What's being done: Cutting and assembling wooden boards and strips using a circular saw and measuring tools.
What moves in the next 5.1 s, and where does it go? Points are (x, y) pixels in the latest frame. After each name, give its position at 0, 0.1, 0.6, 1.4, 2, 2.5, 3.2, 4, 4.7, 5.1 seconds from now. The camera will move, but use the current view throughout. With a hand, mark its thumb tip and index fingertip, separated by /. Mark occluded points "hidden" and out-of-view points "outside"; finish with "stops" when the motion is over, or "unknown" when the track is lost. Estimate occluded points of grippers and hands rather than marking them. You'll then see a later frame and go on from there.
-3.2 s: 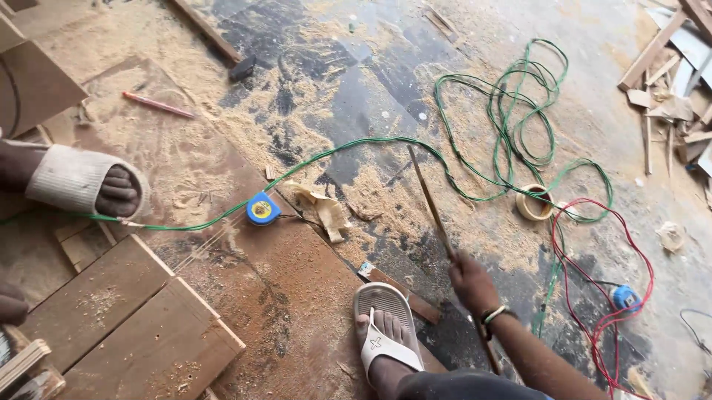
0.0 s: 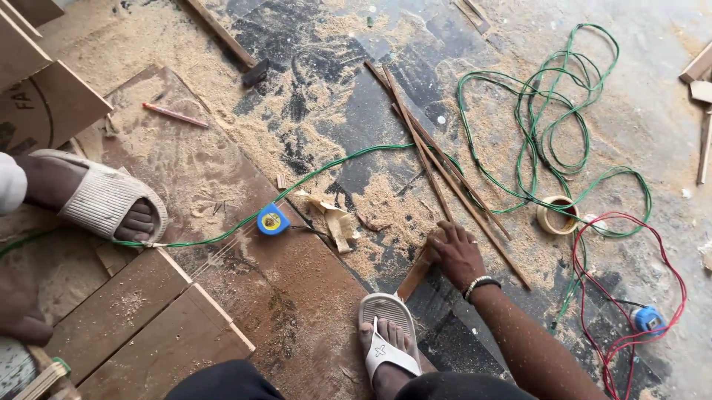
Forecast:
short flat wooden strip with a white and blue end: (417, 272) (414, 265) (356, 244) (234, 375) outside outside outside outside outside outside
right hand: (443, 253)/(431, 233) (436, 245)/(432, 237) (378, 196)/(375, 196) (270, 325)/(265, 325) outside outside outside outside outside outside

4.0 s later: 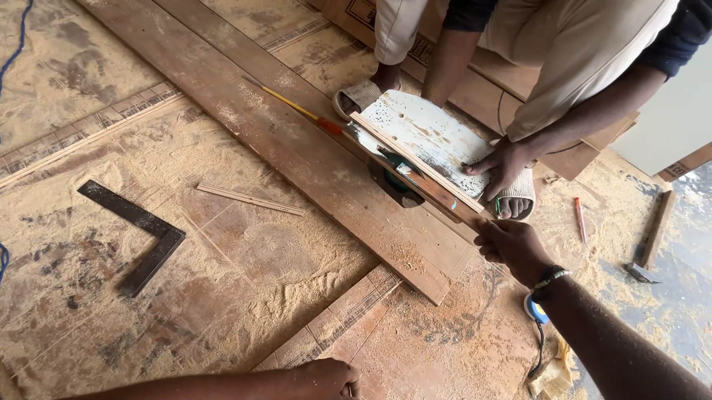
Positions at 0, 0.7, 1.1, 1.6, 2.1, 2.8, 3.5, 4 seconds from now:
short flat wooden strip with a white and blue end: (443, 197) (450, 202) (519, 212) (534, 267) (502, 225) (488, 212) (465, 197) (453, 188)
left hand: outside/(349, 399) (369, 399)/(363, 389) (428, 370)/(415, 349) (517, 286)/(504, 291) (469, 227)/(466, 238) (471, 200)/(477, 223) (456, 217)/(451, 256) (374, 239)/(361, 254)
right hand: (482, 221)/(478, 233) (491, 226)/(480, 233) (527, 248)/(519, 256) (572, 274)/(544, 262) (556, 245)/(540, 249) (523, 240)/(527, 228) (495, 228)/(502, 212) (483, 219)/(490, 205)

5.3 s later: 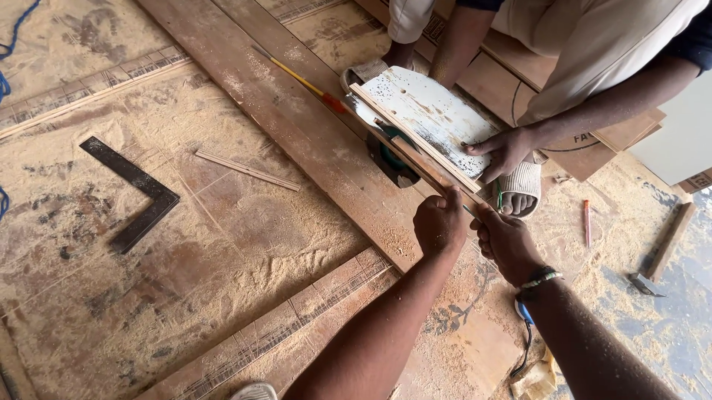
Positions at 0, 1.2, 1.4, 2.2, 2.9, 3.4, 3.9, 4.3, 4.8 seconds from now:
short flat wooden strip with a white and blue end: (436, 176) (428, 166) (429, 166) (510, 201) (554, 291) (486, 251) (482, 221) (475, 211) (449, 189)
left hand: (455, 186)/(453, 211) (443, 315)/(412, 312) (393, 387)/(367, 367) outside/(387, 383) (550, 325)/(528, 321) (513, 253)/(516, 265) (499, 228)/(495, 237) (493, 216)/(490, 240) (481, 276)/(451, 294)
right hand: (483, 207)/(475, 229) (465, 192)/(459, 216) (466, 192)/(459, 216) (575, 240)/(561, 245) (575, 249)/(591, 290) (535, 292)/(529, 310) (527, 261)/(514, 270) (511, 264)/(509, 241) (482, 234)/(478, 216)

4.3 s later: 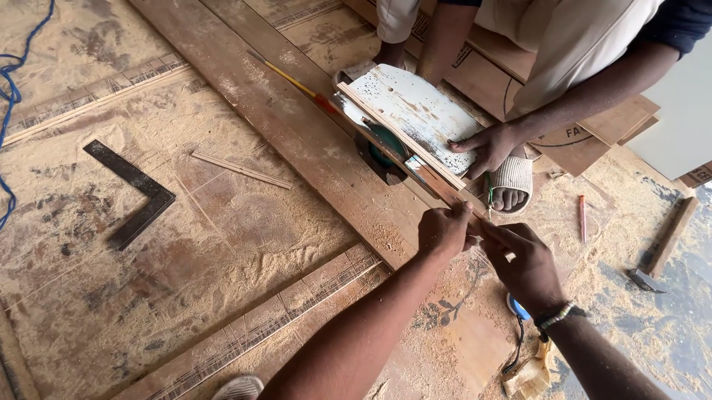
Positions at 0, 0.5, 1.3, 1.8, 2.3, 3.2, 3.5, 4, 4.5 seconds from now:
short flat wooden strip with a white and blue end: (452, 198) (426, 177) (414, 165) (414, 166) (412, 164) (409, 156) (408, 154) (405, 152) (404, 148)
left hand: (470, 202)/(469, 227) (457, 258)/(430, 277) (340, 287)/(323, 289) (420, 224)/(406, 255) (433, 177)/(441, 204) (430, 177)/(423, 192) (428, 176)/(421, 193) (425, 172)/(416, 195) (425, 170)/(440, 190)
right hand: (485, 246)/(483, 224) (458, 218)/(455, 202) (444, 203)/(440, 186) (442, 204)/(439, 187) (449, 211)/(440, 191) (447, 203)/(433, 183) (447, 201)/(436, 183) (446, 199)/(438, 180) (445, 194)/(434, 178)

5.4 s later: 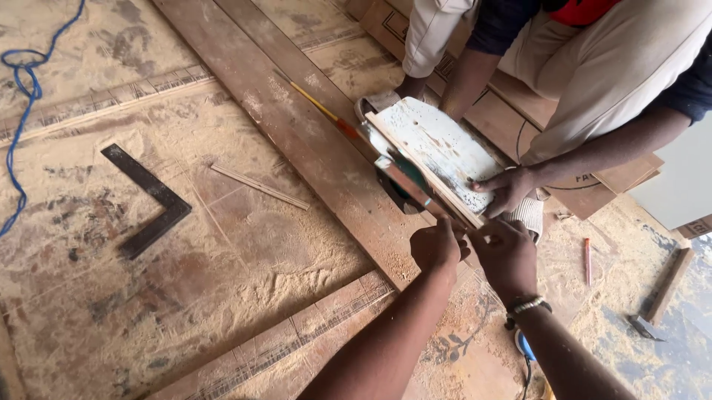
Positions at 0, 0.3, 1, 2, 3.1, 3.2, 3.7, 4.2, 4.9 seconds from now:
short flat wooden strip with a white and blue end: (422, 197) (437, 259) (431, 299) (478, 266) (474, 225) (469, 220) (460, 210) (449, 203) (445, 196)
thin wooden offcut sliver: hidden hidden (526, 311) (545, 356) stops
left hand: (444, 215)/(458, 234) (453, 269)/(463, 289) (456, 334)/(445, 328) (494, 278)/(491, 292) (486, 235)/(491, 259) (483, 231)/(490, 254) (468, 227)/(479, 248) (457, 223)/(468, 240) (458, 214)/(471, 239)
right hand: (472, 233)/(482, 234) (496, 249)/(491, 257) (574, 328)/(562, 327) (514, 301)/(505, 300) (506, 273)/(494, 250) (503, 267)/(492, 245) (486, 250)/(476, 232) (474, 245)/(464, 224) (478, 241)/(469, 223)

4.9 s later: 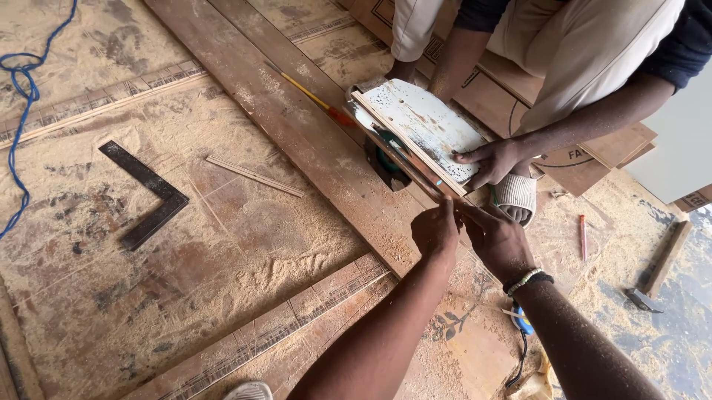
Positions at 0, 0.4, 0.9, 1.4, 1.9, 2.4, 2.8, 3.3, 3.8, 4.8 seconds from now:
short flat wooden strip with a white and blue end: (433, 178) (434, 176) (434, 174) (452, 195) (430, 181) (425, 173) (422, 172) (421, 170) (424, 170) (517, 256)
left hand: (446, 195)/(460, 220) (447, 210)/(455, 232) (449, 210)/(459, 231) (469, 216)/(473, 229) (453, 217)/(460, 226) (444, 202)/(453, 213) (444, 200)/(455, 216) (439, 199)/(453, 212) (440, 197)/(451, 209) (472, 269)/(466, 267)
right hand: (465, 220)/(456, 203) (462, 219)/(455, 200) (463, 218)/(455, 199) (477, 234)/(473, 221) (461, 222)/(456, 207) (457, 216)/(451, 201) (453, 214)/(445, 199) (451, 212)/(445, 200) (453, 211)/(448, 201) (589, 256)/(550, 256)

